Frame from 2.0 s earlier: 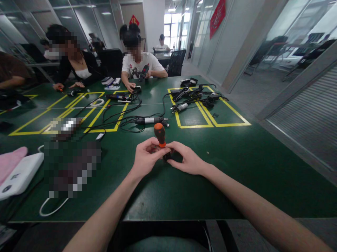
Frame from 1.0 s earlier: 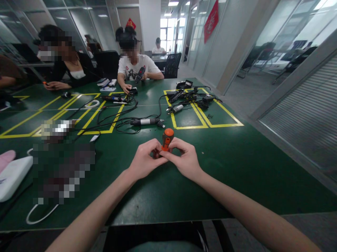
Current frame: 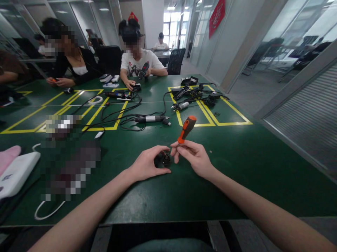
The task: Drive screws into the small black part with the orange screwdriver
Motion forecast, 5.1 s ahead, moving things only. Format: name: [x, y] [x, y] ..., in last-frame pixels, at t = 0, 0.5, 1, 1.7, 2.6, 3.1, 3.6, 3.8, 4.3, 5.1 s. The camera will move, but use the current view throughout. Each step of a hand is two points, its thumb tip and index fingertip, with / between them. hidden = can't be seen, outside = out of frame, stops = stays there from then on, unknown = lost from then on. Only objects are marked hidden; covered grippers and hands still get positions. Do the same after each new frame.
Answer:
orange and black screwdriver: [185, 133] [183, 137] [183, 135] [188, 137] [185, 136] [186, 136] [182, 136] [189, 139] [192, 143] [182, 138]
left hand: [171, 172]/[169, 154] [172, 171]/[163, 163] [173, 173]/[165, 163] [171, 170]/[170, 160] stops
right hand: [177, 148]/[172, 149] [176, 152]/[172, 151] [176, 149]/[171, 150] [177, 151]/[177, 151] [177, 152]/[175, 149] [178, 150]/[175, 148] [176, 153]/[174, 149] [173, 155]/[176, 155] [172, 158]/[175, 157] [174, 156]/[173, 151]

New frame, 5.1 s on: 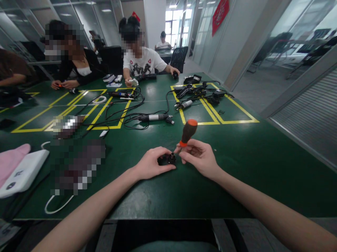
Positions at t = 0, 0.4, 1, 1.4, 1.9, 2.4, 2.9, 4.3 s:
right hand: [178, 154]/[177, 149] [176, 155]/[177, 149] [178, 153]/[178, 151] [179, 152]/[176, 148] [179, 153]/[176, 151] [176, 154]/[179, 151] [183, 148]/[179, 154] [178, 152]/[179, 151]

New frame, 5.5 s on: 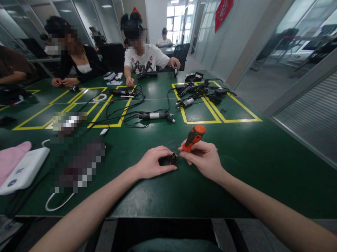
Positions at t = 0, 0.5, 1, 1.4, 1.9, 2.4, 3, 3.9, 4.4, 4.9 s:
orange and black screwdriver: [192, 141] [191, 143] [191, 146] [197, 144] [193, 140] [196, 145] [197, 147] [189, 140] [191, 135] [189, 138]
small black part: [169, 160] [169, 160] [169, 161] [170, 161] [170, 161] [171, 163] [170, 169] [170, 161] [170, 163] [173, 164]

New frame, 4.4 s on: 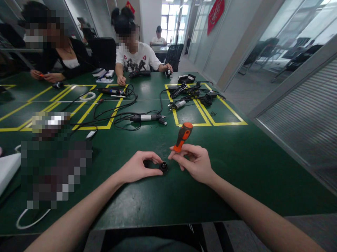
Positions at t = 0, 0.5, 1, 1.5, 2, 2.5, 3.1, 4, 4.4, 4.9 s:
orange and black screwdriver: [182, 140] [180, 143] [180, 152] [189, 144] [179, 142] [184, 136] [198, 148] [206, 154] [200, 155] [181, 143]
left hand: [164, 174]/[163, 166] [167, 178]/[166, 169] [169, 175]/[161, 169] [166, 177]/[162, 169] [163, 176]/[165, 167] [170, 177]/[171, 168] stops
right hand: [170, 156]/[168, 153] [169, 160]/[169, 155] [171, 162]/[170, 161] [171, 157]/[164, 154] [167, 164]/[175, 161] [169, 150]/[173, 151] [177, 156]/[180, 166] [178, 158]/[182, 167] [175, 159]/[180, 169] [167, 160]/[177, 162]

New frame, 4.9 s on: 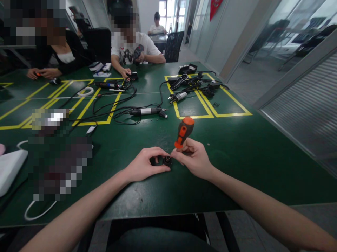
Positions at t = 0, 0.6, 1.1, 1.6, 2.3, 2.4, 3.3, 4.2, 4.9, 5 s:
orange and black screwdriver: [182, 136] [184, 138] [183, 147] [183, 141] [188, 136] [183, 136] [153, 229] hidden [186, 138] [188, 140]
left hand: [171, 169]/[171, 161] [171, 169]/[171, 153] [171, 167]/[167, 158] stops
right hand: [168, 153]/[178, 155] [171, 152]/[168, 158] [170, 158]/[173, 161] [174, 155]/[172, 157] [175, 149]/[177, 150] [175, 149]/[176, 152] outside unknown

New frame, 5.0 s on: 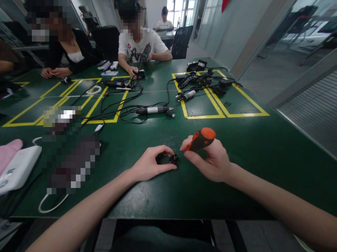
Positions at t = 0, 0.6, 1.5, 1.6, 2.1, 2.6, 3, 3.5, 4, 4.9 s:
orange and black screwdriver: [198, 142] [199, 139] [189, 132] [190, 135] [208, 129] [191, 158] [192, 161] [189, 149] [226, 131] [182, 119]
small black part: [171, 160] [171, 160] [168, 155] [168, 155] [169, 154] [171, 155] [173, 156] [160, 145] [158, 146] [161, 146]
left hand: [177, 167]/[175, 158] [177, 167]/[175, 158] [173, 161]/[178, 147] [174, 163]/[178, 149] [176, 162]/[177, 155] [177, 169]/[176, 158] [179, 170]/[176, 161] [169, 153]/[162, 144] [163, 153]/[163, 144] [166, 151]/[166, 144]
right hand: [183, 151]/[181, 154] [183, 151]/[181, 154] [177, 147]/[178, 142] [178, 149]/[180, 146] [197, 140]/[204, 146] [177, 159]/[183, 160] [179, 156]/[181, 159] [181, 145]/[178, 146] [199, 119]/[193, 124] [162, 138]/[179, 142]

